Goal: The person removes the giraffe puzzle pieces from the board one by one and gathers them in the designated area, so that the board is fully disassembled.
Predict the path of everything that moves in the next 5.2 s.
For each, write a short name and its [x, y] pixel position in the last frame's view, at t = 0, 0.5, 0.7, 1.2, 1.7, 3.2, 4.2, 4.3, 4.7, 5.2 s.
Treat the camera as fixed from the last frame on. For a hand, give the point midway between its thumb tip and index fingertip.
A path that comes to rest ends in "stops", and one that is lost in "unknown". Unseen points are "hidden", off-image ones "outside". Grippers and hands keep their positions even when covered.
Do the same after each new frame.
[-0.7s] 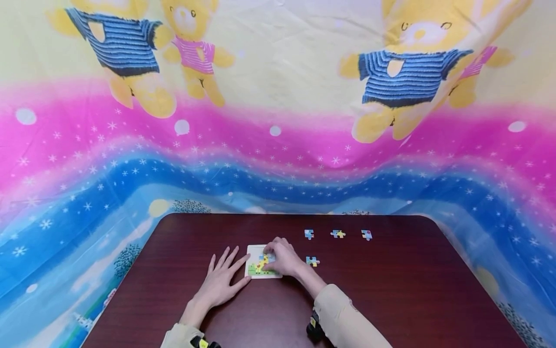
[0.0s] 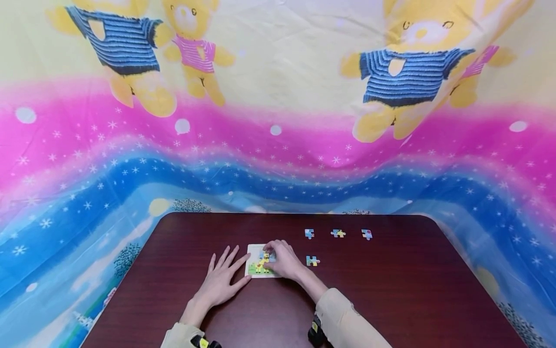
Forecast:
yellow and blue giraffe-neck puzzle piece: [265, 259] [265, 259] [265, 257] [286, 249] [318, 250] [343, 259] stops
right hand: [265, 260] [264, 260] [265, 259] [287, 251] [320, 251] [340, 252] [278, 264] stops

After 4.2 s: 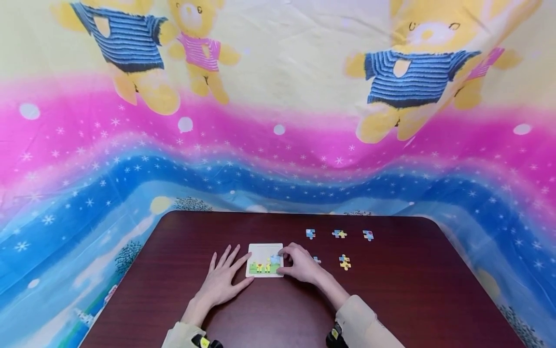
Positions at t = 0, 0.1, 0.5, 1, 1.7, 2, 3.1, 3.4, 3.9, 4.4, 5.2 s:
light blue puzzle piece: [275, 260] [275, 260] [275, 259] [274, 258] [274, 259] [275, 259] [311, 255] [337, 256] [374, 262] stops
right hand: [279, 263] [279, 264] [279, 265] [277, 262] [276, 263] [274, 263] [315, 257] [342, 257] [377, 264] [379, 263] [351, 248]

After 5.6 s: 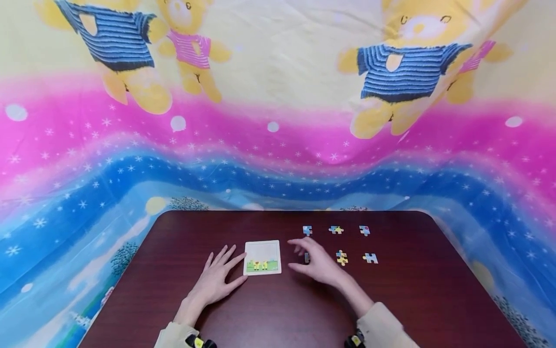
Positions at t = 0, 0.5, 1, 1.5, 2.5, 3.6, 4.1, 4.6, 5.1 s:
right hand: [292, 254] [262, 265] [259, 268] [258, 267] [257, 267] [255, 270] [253, 270] stops

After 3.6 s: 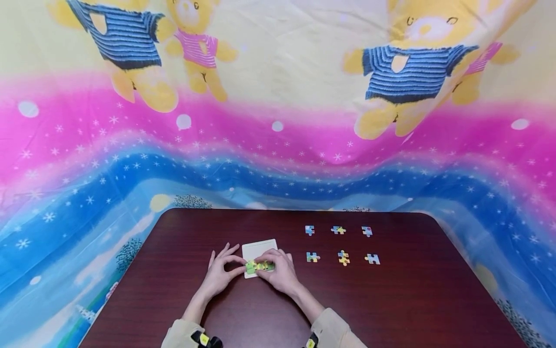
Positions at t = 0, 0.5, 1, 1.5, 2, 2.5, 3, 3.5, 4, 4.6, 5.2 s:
green corner puzzle piece with yellow patch: [251, 267] [250, 268] [249, 270] [249, 269] [266, 264] [303, 278] [312, 289] stops
right hand: [257, 268] [255, 268] [253, 270] [254, 271] [273, 268] [308, 283] [317, 292] [316, 290] [297, 269] [265, 267] [263, 269]

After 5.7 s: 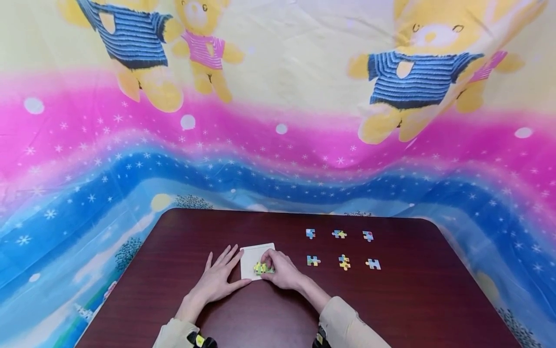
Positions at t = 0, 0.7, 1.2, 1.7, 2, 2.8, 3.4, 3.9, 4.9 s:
yellow and green giraffe-legs puzzle piece: [261, 268] [259, 270] [262, 271] [279, 268] [306, 272] [351, 294] stops
right hand: [264, 272] [262, 269] [263, 274] [281, 272] [309, 275] [353, 298] [344, 287] [306, 271] [271, 268]

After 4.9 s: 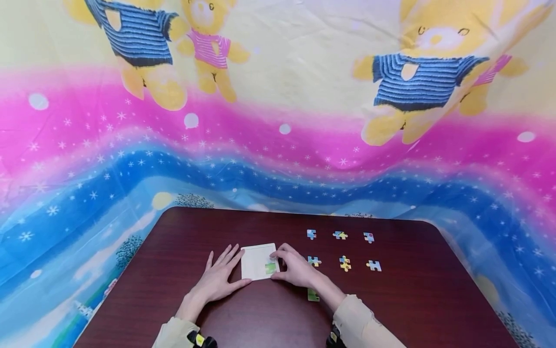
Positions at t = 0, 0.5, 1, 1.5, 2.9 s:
green corner puzzle piece: [271, 268] [271, 267] [271, 268] [272, 267] [340, 277]
right hand: [272, 268] [271, 271] [270, 270] [270, 270] [336, 276]

